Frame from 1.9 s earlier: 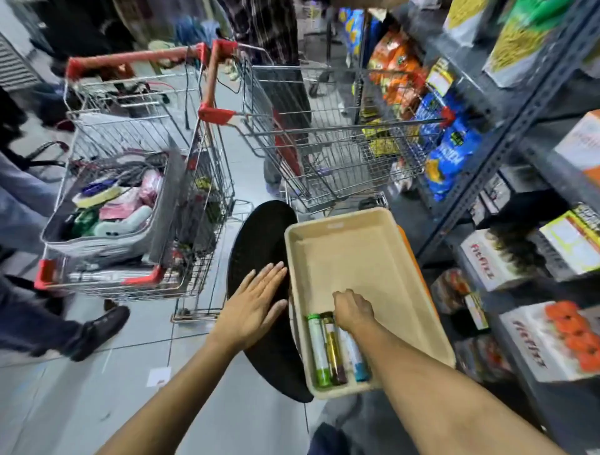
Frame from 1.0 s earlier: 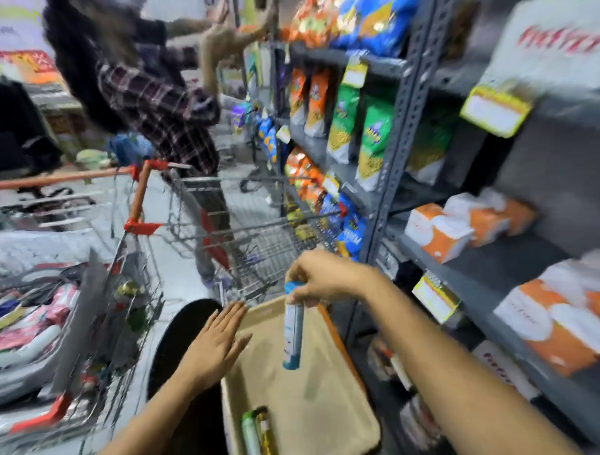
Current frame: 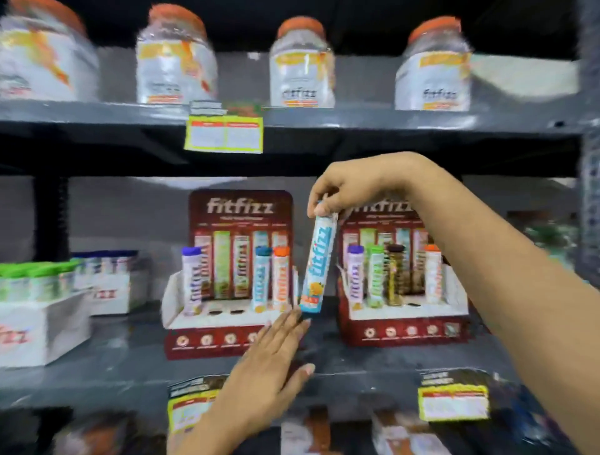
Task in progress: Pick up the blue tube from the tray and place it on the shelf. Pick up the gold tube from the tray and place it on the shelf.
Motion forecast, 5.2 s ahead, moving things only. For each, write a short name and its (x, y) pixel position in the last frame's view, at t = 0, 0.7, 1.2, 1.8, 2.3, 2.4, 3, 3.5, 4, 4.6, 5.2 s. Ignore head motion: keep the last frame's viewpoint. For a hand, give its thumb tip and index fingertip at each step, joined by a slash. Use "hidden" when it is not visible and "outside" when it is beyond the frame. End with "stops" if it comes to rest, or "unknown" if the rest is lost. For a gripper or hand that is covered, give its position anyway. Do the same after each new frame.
blue fitfizz tube: (319, 258) (412, 269) (416, 269) (416, 274) stops
left hand: (314, 365)/(311, 316) (377, 375)/(331, 329) (378, 373)/(334, 330) (374, 374)/(339, 328) outside unknown
right hand: (315, 211)/(312, 216) (409, 242)/(405, 233) (415, 242)/(408, 234) (419, 248)/(406, 233) outside outside unknown

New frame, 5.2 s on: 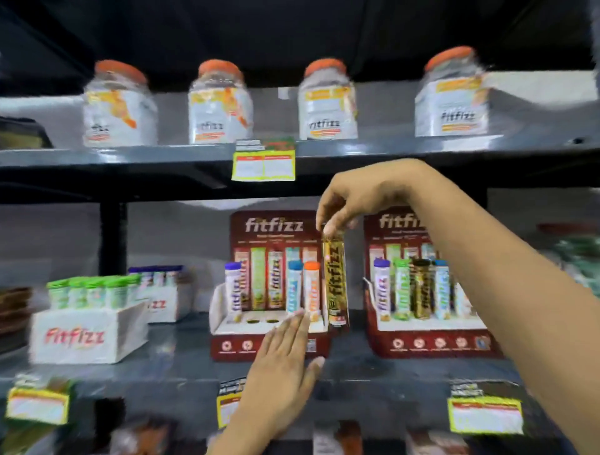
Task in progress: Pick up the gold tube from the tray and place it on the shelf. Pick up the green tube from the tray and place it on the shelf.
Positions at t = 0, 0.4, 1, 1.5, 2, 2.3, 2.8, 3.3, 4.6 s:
gold fitfizz tube: (335, 279) (293, 268) (274, 287) (272, 288) (274, 291) stops
left hand: (321, 355)/(306, 308) (241, 347)/(211, 315) (224, 358)/(201, 342) (224, 366)/(207, 342) (217, 359)/(209, 342) (191, 360)/(189, 330) unknown
right hand: (323, 234)/(318, 232) (295, 228)/(290, 227) (268, 257)/(263, 253) (267, 256)/(264, 252) (268, 269)/(266, 264) (246, 256)/(247, 239) outside unknown

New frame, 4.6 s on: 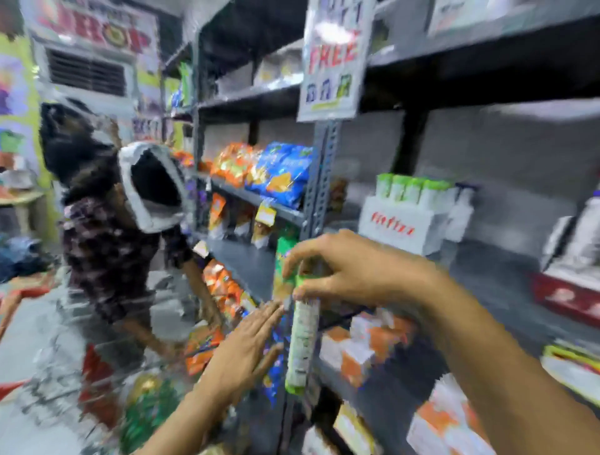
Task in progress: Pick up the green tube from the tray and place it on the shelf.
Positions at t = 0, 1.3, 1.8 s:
green fitfizz tube: (302, 336) outside outside
left hand: (287, 341)/(285, 308) (521, 291)/(510, 271) (523, 292)/(513, 270)
right hand: (292, 296)/(284, 284) outside outside

